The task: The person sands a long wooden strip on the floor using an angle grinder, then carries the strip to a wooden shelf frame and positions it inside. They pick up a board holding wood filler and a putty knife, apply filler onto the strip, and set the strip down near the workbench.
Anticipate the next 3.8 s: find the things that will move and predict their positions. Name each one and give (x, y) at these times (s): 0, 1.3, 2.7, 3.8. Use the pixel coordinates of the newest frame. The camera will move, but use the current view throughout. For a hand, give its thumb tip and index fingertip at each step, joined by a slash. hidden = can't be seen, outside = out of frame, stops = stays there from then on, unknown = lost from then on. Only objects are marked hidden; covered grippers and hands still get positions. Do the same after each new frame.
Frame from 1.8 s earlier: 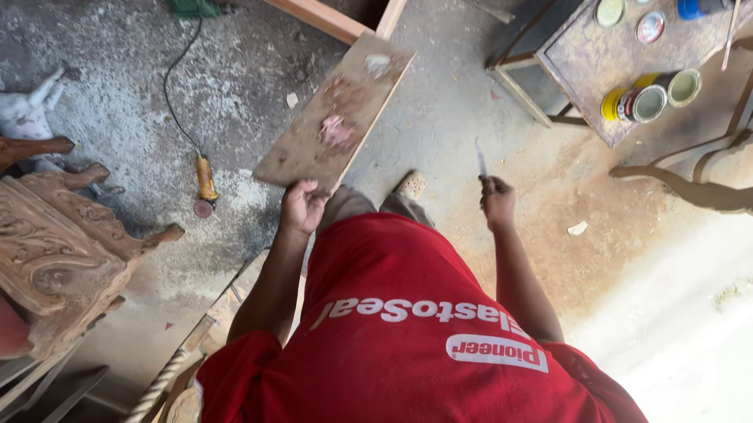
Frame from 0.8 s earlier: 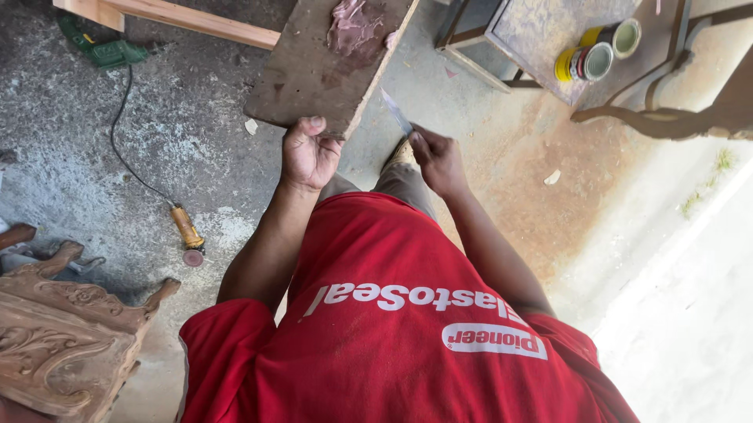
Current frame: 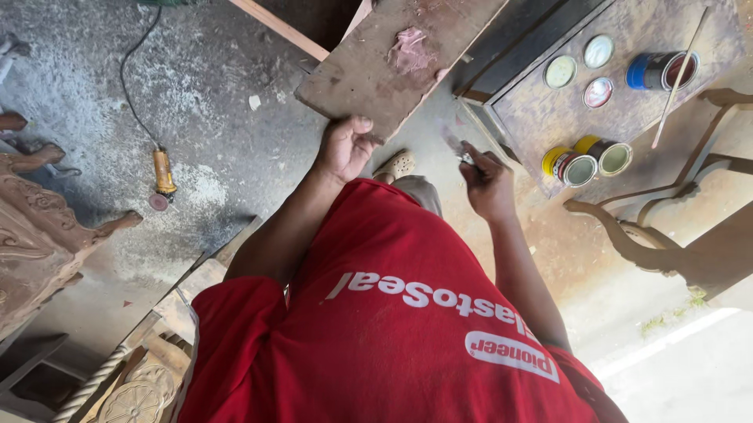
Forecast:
plywood board with pink wood filler: (409, 49) outside outside outside
narrow metal putty knife: (461, 153) hidden outside outside
left hand: (364, 124)/(368, 118) outside outside/(446, 21) outside
right hand: (465, 161)/(466, 141) outside outside outside

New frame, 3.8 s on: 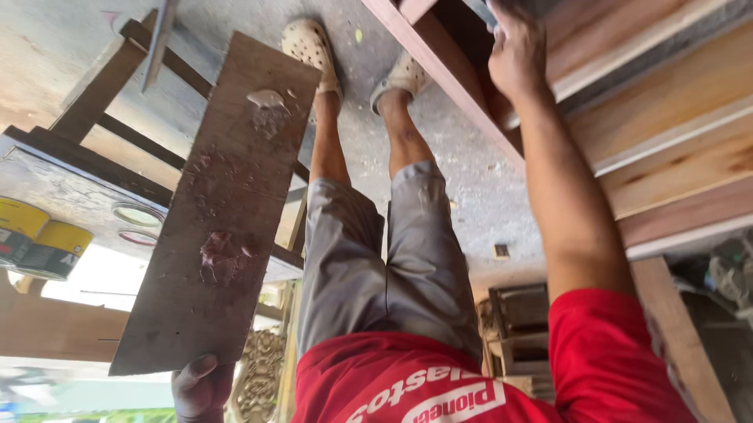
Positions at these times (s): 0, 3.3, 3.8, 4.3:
plywood board with pink wood filler: (224, 206) (52, 98) (53, 90) (20, 73)
left hand: (209, 360)/(199, 301) (51, 260)/(52, 217) (50, 251)/(53, 211) (22, 245)/(46, 188)

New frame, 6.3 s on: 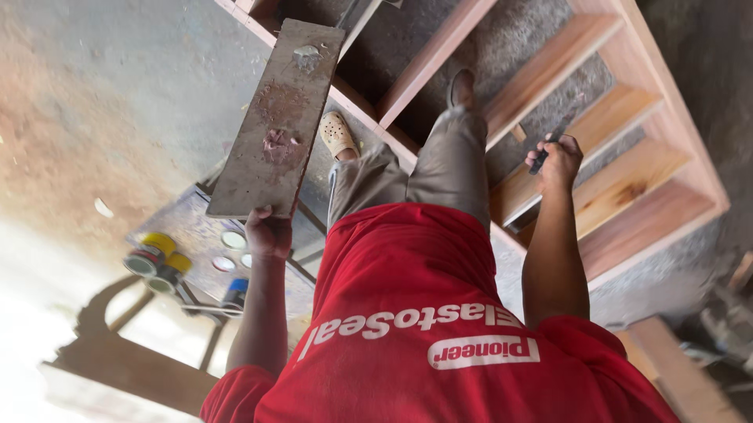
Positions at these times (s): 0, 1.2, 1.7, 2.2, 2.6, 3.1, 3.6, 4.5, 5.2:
plywood board with pink wood filler: (282, 118) (444, 136) (426, 143) (419, 152) (410, 149) (408, 119) (295, 203) (237, 215) (237, 215)
narrow metal putty knife: (546, 150) hidden hidden hidden outside outside outside (209, 136) (319, 187)
long pinkish wooden strip: (438, 56) (438, 56) (438, 56) (438, 56) (458, 19) outside (344, 77) (210, 297) (228, 300)
left hand: (269, 211)/(268, 184) (465, 229)/(457, 215) (459, 230)/(450, 218) (438, 221)/(432, 209) (437, 221)/(431, 207) (436, 222)/(426, 207) (331, 280)/(317, 261) (298, 280)/(282, 254) (221, 343)/(205, 335)

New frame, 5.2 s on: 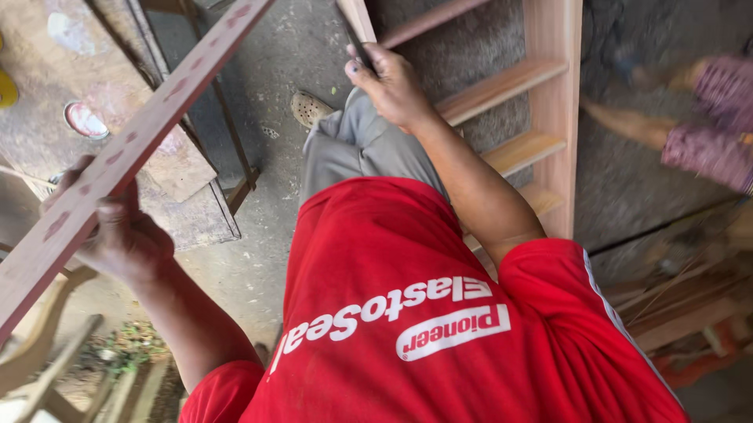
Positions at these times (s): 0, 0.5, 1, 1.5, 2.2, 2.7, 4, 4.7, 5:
narrow metal putty knife: (358, 45) (348, 167) (306, 209) (244, 216) (251, 214) (242, 224) hidden (218, 261) (221, 248)
long pinkish wooden strip: (127, 153) (190, 252) (167, 395) (148, 391) (154, 383) (143, 388) stops
left hand: (110, 196)/(71, 175) (180, 308)/(147, 301) (183, 396)/(152, 400) (159, 402)/(137, 403) (147, 420)/outside outside outside (138, 416)/(112, 422) (137, 410)/(112, 416)
right hand: (350, 68)/(347, 53) (365, 180)/(355, 168) (325, 217)/(316, 209) (256, 218)/(252, 211) (253, 214)/(249, 208) (249, 225)/(244, 217) unknown

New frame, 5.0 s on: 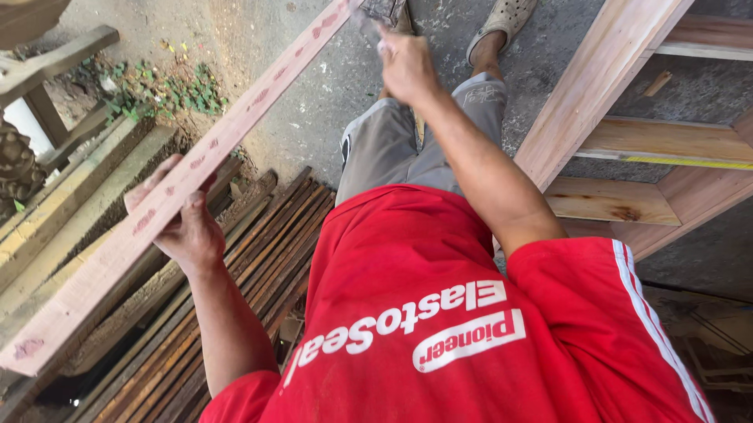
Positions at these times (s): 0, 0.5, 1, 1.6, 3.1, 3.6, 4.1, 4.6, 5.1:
narrow metal putty knife: (371, 26) (349, 56) (313, 91) (322, 84) (264, 210) (175, 347) (195, 354) (213, 351) (231, 371)
long pinkish wooden strip: (200, 162) (203, 164) (206, 156) (212, 163) (250, 157) (252, 136) (253, 115) (252, 124) (239, 117)
left hand: (194, 193)/(152, 179) (205, 190)/(166, 179) (210, 179)/(174, 169) (245, 155)/(207, 145) (260, 178)/(224, 169) (266, 156)/(236, 145) (265, 144)/(240, 133) (268, 147)/(232, 134) (250, 147)/(224, 132)
right hand: (382, 49)/(375, 25) (372, 65)/(366, 39) (346, 100)/(337, 73) (339, 100)/(326, 70) (319, 173)/(291, 140) (289, 248)/(244, 222) (302, 239)/(264, 209) (301, 245)/(265, 213) (273, 254)/(243, 219)

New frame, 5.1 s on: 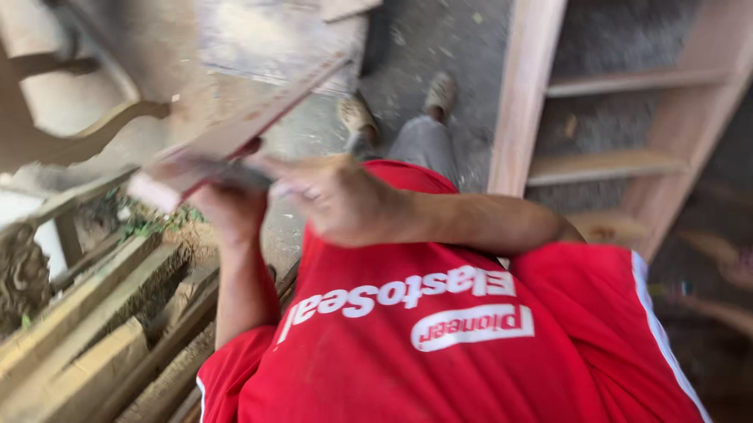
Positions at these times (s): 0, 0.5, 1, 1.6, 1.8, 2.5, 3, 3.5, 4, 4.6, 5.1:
narrow metal putty knife: (235, 174) (310, 82) (455, 55) outside outside outside stops
long pinkish wooden strip: (241, 127) (234, 94) (181, 51) (227, 45) (211, 66) (243, 62) (268, 56) (260, 45) (283, 51) stops
left hand: (249, 154)/(230, 138) (243, 109)/(213, 93) (185, 67)/(123, 42) (214, 92)/(167, 83) (203, 94)/(165, 83) (281, 76)/(299, 39) (315, 78)/(337, 65) (301, 69)/(315, 53) (284, 95)/(287, 76) (324, 97)/(329, 80) (361, 78)/(364, 64)
right hand: (270, 177)/(244, 138) (334, 124)/(323, 88) (458, 84)/(458, 68) outside outside (442, 174)/(439, 177) (411, 239)/(416, 232) (405, 240)/(411, 234) (430, 220)/(430, 217) (455, 221)/(461, 214) (355, 270)/(360, 270)

